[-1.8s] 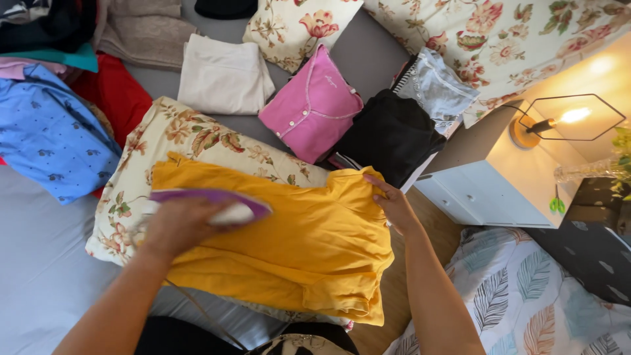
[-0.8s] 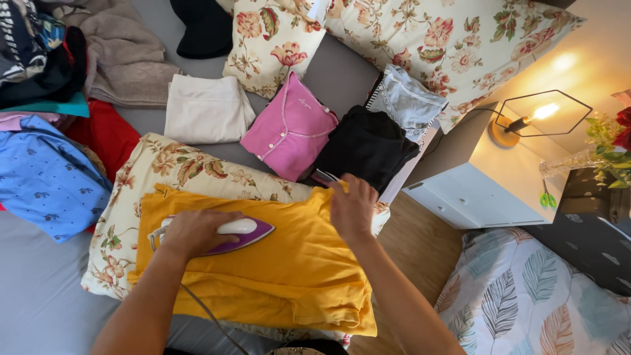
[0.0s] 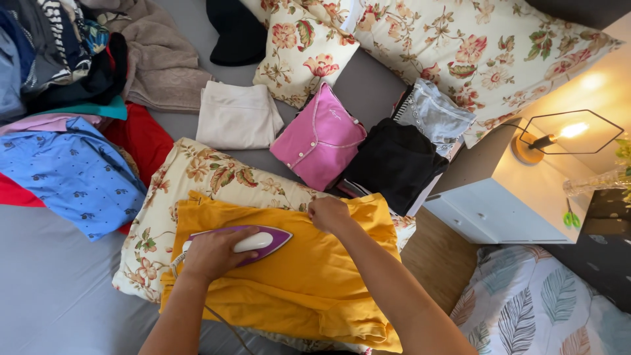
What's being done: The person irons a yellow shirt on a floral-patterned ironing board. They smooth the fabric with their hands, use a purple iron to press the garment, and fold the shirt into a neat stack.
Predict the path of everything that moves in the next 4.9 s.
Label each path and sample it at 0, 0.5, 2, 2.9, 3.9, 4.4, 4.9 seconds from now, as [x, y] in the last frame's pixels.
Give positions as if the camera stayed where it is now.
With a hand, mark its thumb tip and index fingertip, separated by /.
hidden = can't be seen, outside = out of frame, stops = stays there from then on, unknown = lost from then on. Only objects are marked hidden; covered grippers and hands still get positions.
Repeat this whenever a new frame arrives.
purple and white iron: [237, 245] [234, 246] [312, 266] [351, 263] [166, 222] [148, 203] [148, 203]
yellow shirt: [286, 271] [286, 271] [277, 267] [274, 259] [293, 260] [283, 266] [280, 265]
left hand: [254, 254]/[257, 228] [252, 254]/[256, 229] [322, 283]/[333, 266] [362, 276]/[376, 257] [174, 216]/[154, 203] [190, 213]/[200, 187] [188, 217]/[184, 207]
right hand: [313, 217]/[311, 218] [310, 215]/[311, 214] [389, 266]/[395, 270] [388, 261]/[394, 260] [331, 255]/[346, 230] [370, 209]/[363, 191] [381, 217]/[390, 206]

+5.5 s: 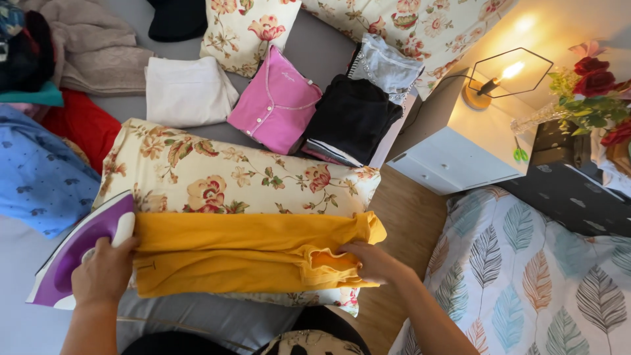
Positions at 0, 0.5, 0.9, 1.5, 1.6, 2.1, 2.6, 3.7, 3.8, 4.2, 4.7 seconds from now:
purple and white iron: [85, 252] [77, 226] [100, 224] [101, 219] [100, 219] [85, 217] [216, 235] [194, 225] stops
left hand: [129, 254]/[134, 245] [131, 219]/[132, 217] [153, 211]/[153, 209] [148, 214]/[150, 210] [147, 213]/[148, 210] [123, 206]/[132, 192] [228, 247]/[242, 217] [211, 218]/[208, 193] [211, 219]/[209, 194] [209, 218]/[208, 193] [208, 215]/[205, 190]
right hand: [368, 268]/[338, 253] [367, 196]/[377, 235] [354, 221]/[372, 218] [382, 211]/[379, 221] [381, 209]/[376, 219] [380, 220]/[367, 211] [372, 216]/[370, 211] [354, 259]/[348, 252] [354, 258]/[349, 253] [351, 238]/[349, 233] [347, 243]/[349, 241]

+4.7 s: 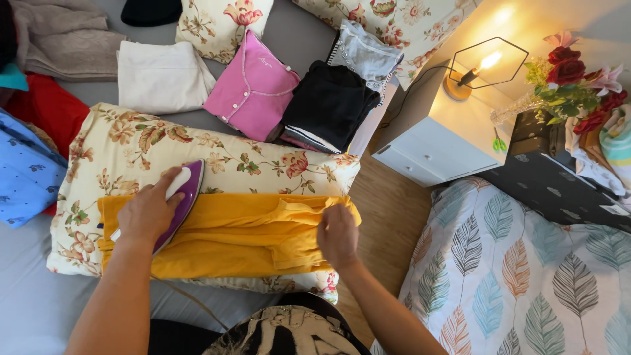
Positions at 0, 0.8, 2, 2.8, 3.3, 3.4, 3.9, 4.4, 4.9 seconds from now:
purple and white iron: [166, 205] [282, 221] [100, 174] [93, 181] stops
yellow shirt: [231, 235] [215, 239] [226, 230] [232, 238] [234, 236] [231, 238] [250, 229] [263, 230] [272, 238]
left hand: [180, 195]/[177, 170] [305, 232]/[316, 215] [115, 170]/[96, 148] [142, 226]/[102, 242] [124, 218]/[102, 226] [118, 215]/[100, 240] [198, 228]/[193, 224] [165, 225]/[169, 208] [249, 243]/[240, 216]
right hand: [322, 223]/[324, 219] [325, 231]/[331, 229] [282, 208]/[292, 185] [325, 223]/[322, 203] [246, 236]/[243, 214] [231, 243]/[232, 223] [231, 210]/[217, 215] [220, 242]/[239, 213] [255, 248]/[269, 216]

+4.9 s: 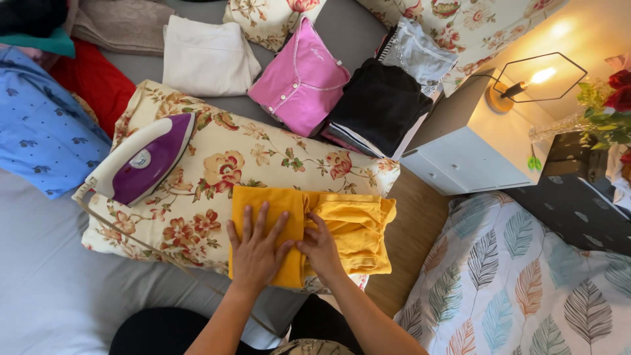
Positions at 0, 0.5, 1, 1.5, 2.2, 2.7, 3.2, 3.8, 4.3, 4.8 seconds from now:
purple and white iron: [144, 158] [144, 158] [144, 158] [165, 156] [241, 233] [219, 237] [224, 242] [220, 246] [232, 249] [262, 237]
yellow shirt: [308, 235] [307, 233] [308, 217] [314, 218] [314, 218] [314, 218] [316, 219] [325, 226] [327, 231] [329, 237]
left hand: [294, 241]/[287, 212] [246, 224]/[228, 213] [228, 205]/[220, 200] [152, 168]/[136, 144] [251, 223]/[244, 198] [214, 226]/[200, 203] [260, 264]/[264, 247] [261, 263]/[253, 252] [246, 251]/[216, 221] [271, 226]/[259, 205]
right hand: [296, 246]/[311, 213] [278, 240]/[281, 210] [274, 224]/[278, 197] [279, 246]/[284, 210] [284, 252]/[291, 210] [306, 268]/[305, 265] [286, 260]/[292, 252] [293, 228]/[303, 227] [294, 226]/[321, 203] [294, 256]/[298, 225]

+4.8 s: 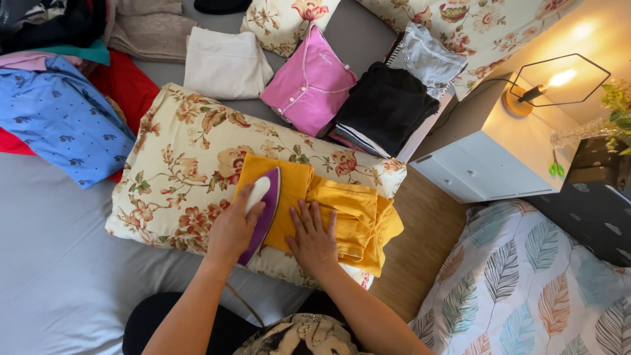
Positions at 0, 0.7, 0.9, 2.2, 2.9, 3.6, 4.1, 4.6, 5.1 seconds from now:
purple and white iron: [254, 215] [268, 215] [258, 200] [191, 164] [186, 164] stops
yellow shirt: [317, 212] [317, 212] [317, 212] [317, 212] [304, 208] [344, 226] [347, 221] [365, 177] [308, 192]
left hand: [262, 204]/[252, 186] [285, 209]/[273, 188] [283, 193]/[270, 173] [198, 149]/[184, 133] [236, 200]/[227, 187] [361, 263]/[365, 234] [330, 230]/[306, 208] [341, 218]/[366, 203] [275, 245]/[267, 224]
right hand: [287, 238]/[292, 210] [292, 238]/[293, 207] [291, 238]/[291, 209] [290, 243]/[283, 218] [314, 233]/[321, 207] [375, 217]/[372, 208] [382, 219]/[396, 215] [405, 191]/[369, 182] [335, 227]/[348, 224]

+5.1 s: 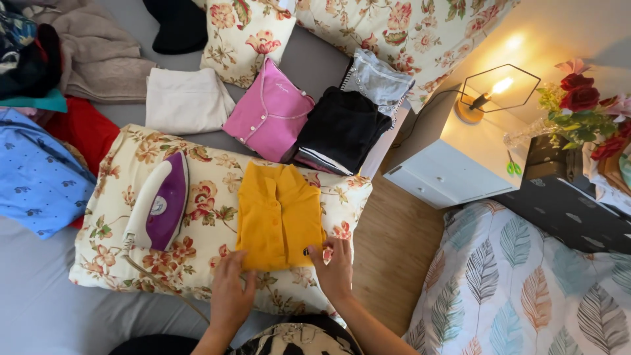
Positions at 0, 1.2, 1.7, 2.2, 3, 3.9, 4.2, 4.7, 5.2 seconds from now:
purple and white iron: [159, 202] [159, 202] [159, 202] [159, 202] [160, 208] [228, 279] [214, 269] [193, 285] [288, 262]
left hand: [253, 274]/[243, 253] [243, 263]/[239, 258] [236, 261]/[236, 261] [250, 269]/[245, 272] [161, 213]/[142, 184] [233, 267]/[214, 265] [216, 260]/[196, 257] [203, 271]/[182, 276] [303, 254]/[286, 242]
right hand: [311, 249]/[324, 245] [323, 252]/[324, 259] [317, 252]/[324, 261] [313, 247]/[319, 249] [264, 257]/[258, 243] [275, 262]/[275, 231] [275, 264]/[279, 232] [290, 256]/[292, 229] [318, 247]/[320, 236]

